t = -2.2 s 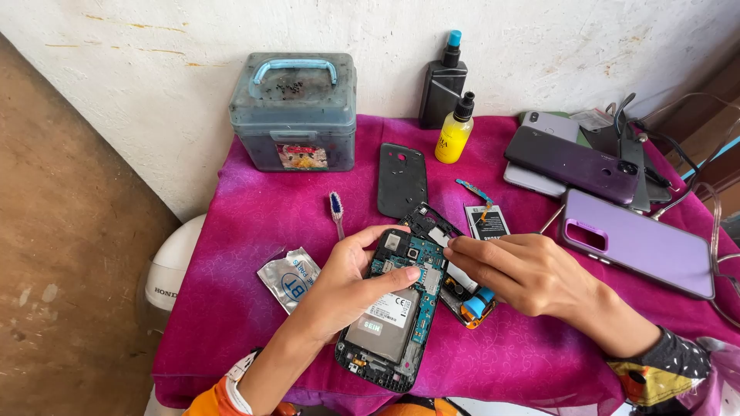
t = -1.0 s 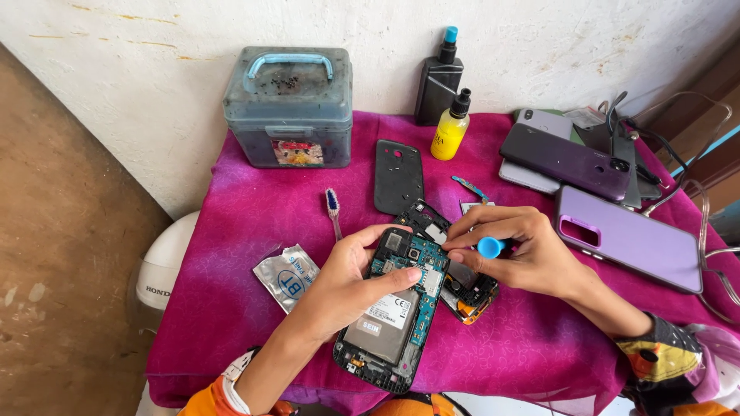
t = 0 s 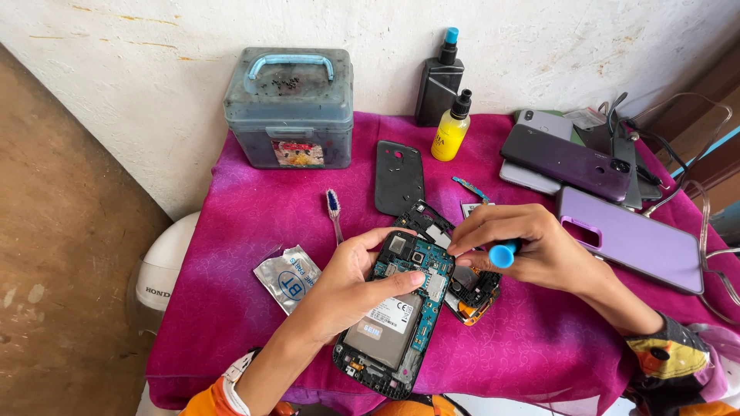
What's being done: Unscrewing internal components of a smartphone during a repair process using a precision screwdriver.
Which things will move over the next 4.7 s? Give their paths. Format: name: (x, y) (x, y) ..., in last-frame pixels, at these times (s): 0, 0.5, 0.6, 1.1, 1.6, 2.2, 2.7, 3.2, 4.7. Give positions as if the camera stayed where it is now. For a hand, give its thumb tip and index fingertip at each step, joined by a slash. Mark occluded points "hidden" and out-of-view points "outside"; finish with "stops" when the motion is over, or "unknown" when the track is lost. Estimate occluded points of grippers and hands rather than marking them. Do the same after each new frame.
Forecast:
opened smartphone with exposed circuit board: (394, 313) (395, 315) (395, 316) (394, 316) (395, 316) (396, 318) (396, 334) (397, 334) (397, 326)
blue precision screwdriver: (509, 248) (508, 255) (510, 255) (511, 255) (509, 251) (507, 256) (458, 174) (403, 173) (420, 160)
left hand: (430, 278)/(425, 233) (430, 284)/(428, 237) (429, 284)/(427, 238) (430, 282)/(428, 235) (426, 282)/(425, 240) (426, 283)/(425, 241) (431, 306)/(436, 267) (431, 308)/(441, 271) (431, 300)/(436, 262)
right hand: (454, 262)/(446, 257) (458, 260)/(455, 266) (459, 260)/(456, 265) (462, 266)/(459, 269) (466, 269)/(456, 266) (466, 272)/(455, 271) (429, 186)/(440, 188) (375, 194)/(383, 193) (399, 167)/(404, 160)

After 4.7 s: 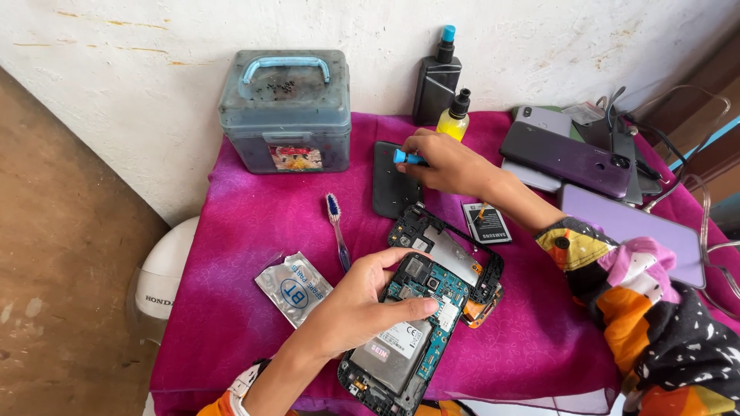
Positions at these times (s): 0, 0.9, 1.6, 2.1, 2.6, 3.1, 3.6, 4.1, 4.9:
blue precision screwdriver: (421, 161) (487, 108) (514, 137) (461, 151) (476, 114) (482, 118) (477, 113) (485, 112) (478, 131)
small yellow bottle with black cap: (453, 122) (453, 122) (453, 122) (446, 155) (450, 131) (458, 134) (461, 118) (461, 115) (466, 115)
right hand: (400, 168)/(405, 162) (456, 96)/(445, 114) (483, 143)/(473, 148) (448, 169)/(444, 140) (447, 118)/(471, 110) (448, 141)/(468, 93) (451, 120)/(480, 110) (454, 131)/(484, 81) (485, 114)/(488, 123)

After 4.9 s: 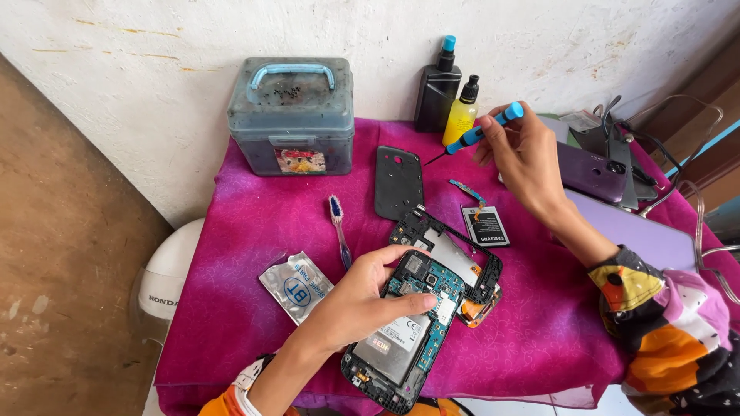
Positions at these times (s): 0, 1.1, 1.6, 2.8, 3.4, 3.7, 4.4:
blue precision screwdriver: (476, 134) (478, 134) (617, 274) (539, 287) (535, 295) stops
left hand: (436, 301)/(441, 264) (438, 300)/(439, 266) (436, 298)/(436, 254) (438, 299)/(436, 254) (437, 298)/(439, 256) (436, 297)/(438, 255) (434, 295)/(427, 239)
right hand: (483, 118)/(486, 127) (484, 120)/(485, 125) (652, 286)/(646, 264) (571, 303)/(573, 286) (564, 313)/(562, 296) stops

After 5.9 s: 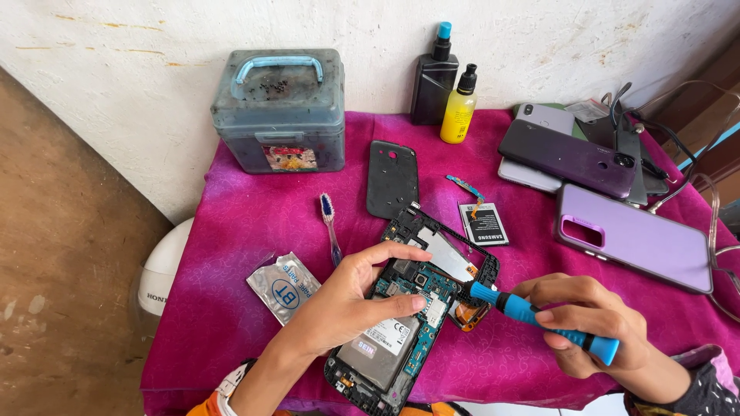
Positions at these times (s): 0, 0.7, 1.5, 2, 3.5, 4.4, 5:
blue precision screwdriver: (524, 312) (524, 315) (522, 321) (515, 327) (505, 340) (602, 244) (488, 255)
left hand: (425, 302)/(432, 257) (425, 304)/(434, 264) (427, 305)/(435, 266) (427, 302)/(434, 263) (425, 301)/(431, 264) (428, 304)/(436, 270) (428, 308)/(420, 232)
right hand: (558, 337)/(551, 319) (559, 344)/(549, 324) (556, 347)/(546, 330) (538, 359)/(532, 338) (522, 376)/(520, 355) (616, 221)/(596, 228) (442, 274)/(441, 266)

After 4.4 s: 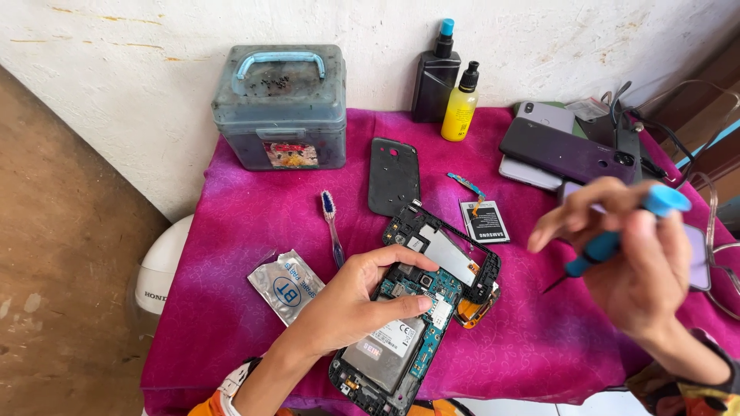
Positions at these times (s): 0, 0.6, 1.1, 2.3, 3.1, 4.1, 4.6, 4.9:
blue precision screwdriver: (607, 244) (492, 254) (483, 267) (472, 273) (469, 285) (472, 284) (480, 280) (476, 277)
left hand: (432, 304)/(439, 270) (432, 307)/(422, 231) (434, 312)/(432, 249) (437, 313)/(443, 273) (434, 315)/(444, 275) (433, 317)/(443, 281) (434, 319)/(445, 284) (435, 319)/(443, 288)
right hand: (621, 220)/(601, 228) (445, 273)/(444, 266) (446, 284)/(440, 275) (462, 282)/(441, 266) (461, 288)/(445, 272) (467, 282)/(443, 278) (449, 293)/(437, 276) (454, 282)/(437, 282)

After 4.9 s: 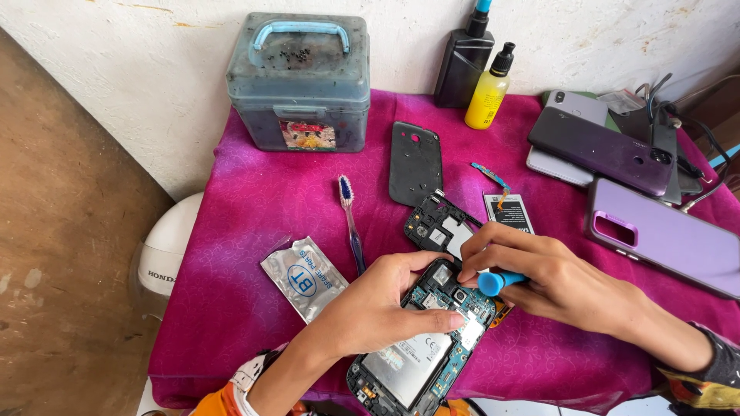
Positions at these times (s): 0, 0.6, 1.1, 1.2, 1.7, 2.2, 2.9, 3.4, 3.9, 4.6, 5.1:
blue precision screwdriver: (508, 278) (509, 289) (508, 293) (507, 297) (513, 294) (511, 287) (509, 294) (500, 288) (514, 278) (511, 305) (502, 302)
right hand: (483, 282)/(464, 281) (489, 287)/(465, 281) (489, 287)/(464, 281) (496, 279)/(464, 283) (496, 278)/(461, 283) (483, 291)/(462, 284) (529, 297)/(464, 294) (504, 295)/(468, 289) (490, 282)/(471, 287) (514, 285)/(489, 294) (469, 311)/(484, 297)

